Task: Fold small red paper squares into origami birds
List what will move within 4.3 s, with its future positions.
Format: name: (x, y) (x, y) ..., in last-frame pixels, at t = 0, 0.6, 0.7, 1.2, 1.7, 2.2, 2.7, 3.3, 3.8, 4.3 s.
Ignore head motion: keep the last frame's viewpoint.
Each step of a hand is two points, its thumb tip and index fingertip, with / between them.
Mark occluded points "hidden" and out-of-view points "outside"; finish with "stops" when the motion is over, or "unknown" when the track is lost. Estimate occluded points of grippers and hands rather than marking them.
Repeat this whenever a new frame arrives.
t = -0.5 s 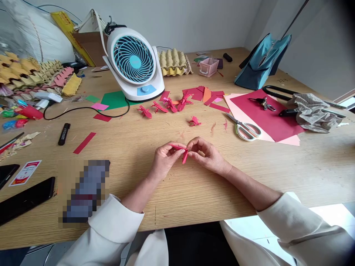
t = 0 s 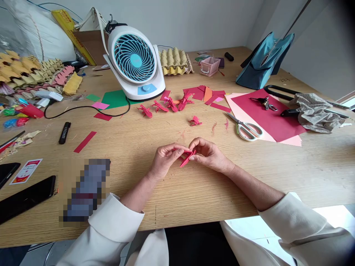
left hand: (185, 150)/(189, 152) (188, 157)/(187, 157) (189, 157)/(186, 158) (187, 155)/(188, 159) (187, 154)/(187, 158) (187, 154)/(191, 154) (188, 154)/(190, 152) (185, 153)/(187, 150) (186, 154)/(187, 153) (186, 153)/(186, 156)
right hand: (190, 159)/(191, 151) (190, 161)/(192, 156) (189, 161)/(192, 156) (189, 161)/(192, 156) (189, 158)/(192, 155) (190, 153)/(193, 151) (193, 148)/(195, 150) (192, 148)/(194, 149) (191, 151)/(192, 152) (190, 154)/(190, 155)

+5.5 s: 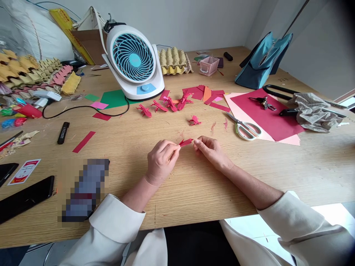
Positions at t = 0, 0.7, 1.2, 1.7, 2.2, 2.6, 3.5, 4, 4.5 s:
partly folded red paper bird: (186, 143) (185, 151) (186, 156) (185, 158) (182, 153) (182, 148) (185, 148) (185, 155) (185, 159)
left hand: (177, 149)/(180, 151) (185, 149)/(185, 149) (186, 150)/(184, 155) (185, 149)/(181, 156) (182, 145)/(175, 153) (178, 142)/(174, 142) (186, 150)/(182, 143) (185, 151)/(180, 155) (185, 150)/(180, 157)
right hand: (193, 140)/(195, 148) (188, 152)/(190, 156) (187, 155)/(189, 158) (185, 154)/(191, 162) (184, 157)/(192, 164) (186, 155)/(191, 162) (186, 156)/(196, 161) (185, 158)/(192, 162) (185, 156)/(193, 164)

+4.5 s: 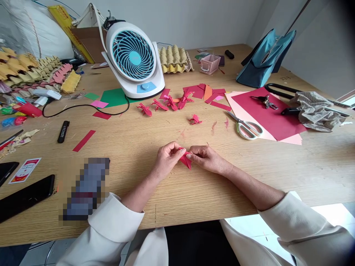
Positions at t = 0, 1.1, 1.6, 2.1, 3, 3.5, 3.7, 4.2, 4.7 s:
partly folded red paper bird: (186, 158) (189, 144) (182, 145) (163, 136) (156, 138) stops
small red origami bird: (195, 120) (195, 120) (195, 120) (194, 119) (181, 143) (179, 145) stops
left hand: (185, 149)/(180, 156) (191, 152)/(187, 150) (181, 144)/(177, 147) (159, 136)/(158, 133) (176, 144)/(175, 142) (178, 149)/(179, 145) (179, 149)/(181, 148) (181, 150)/(181, 145) (181, 149)/(180, 150)
right hand: (186, 156)/(193, 163) (189, 150)/(192, 153) (193, 148)/(191, 150) (197, 119)/(201, 116) (183, 142)/(186, 144) (183, 147)/(186, 146) (184, 149)/(184, 146) (185, 149)/(185, 148) (187, 150)/(183, 152)

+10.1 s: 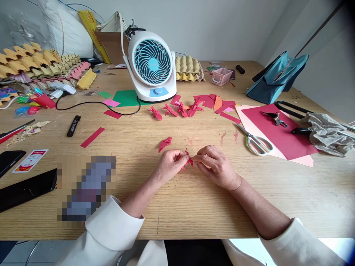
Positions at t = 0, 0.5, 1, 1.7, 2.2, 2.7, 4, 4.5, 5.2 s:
left hand: (190, 157)/(189, 164) (190, 160)/(188, 163) (191, 161)/(190, 164) (193, 161)/(189, 163) (190, 159)/(189, 161) (194, 159)/(191, 160) (188, 159)/(190, 157) (186, 161)/(191, 148) (189, 160)/(191, 149)
right hand: (197, 162)/(190, 160) (197, 161)/(192, 161) (195, 162)/(193, 161) (196, 158)/(197, 161) stops

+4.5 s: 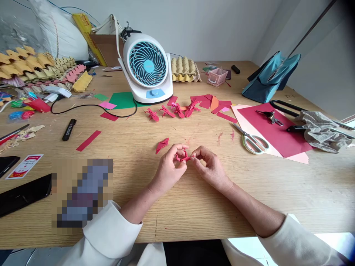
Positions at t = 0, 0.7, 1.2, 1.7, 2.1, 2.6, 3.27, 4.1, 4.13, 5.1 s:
left hand: (183, 162)/(188, 149) (186, 161)/(187, 150) (189, 157)/(187, 150) (189, 160)/(190, 152) (191, 160)/(193, 153) (187, 159)/(186, 149) (188, 156)/(185, 152) (188, 154)/(187, 161) (188, 154)/(187, 161) (185, 159)/(189, 160)

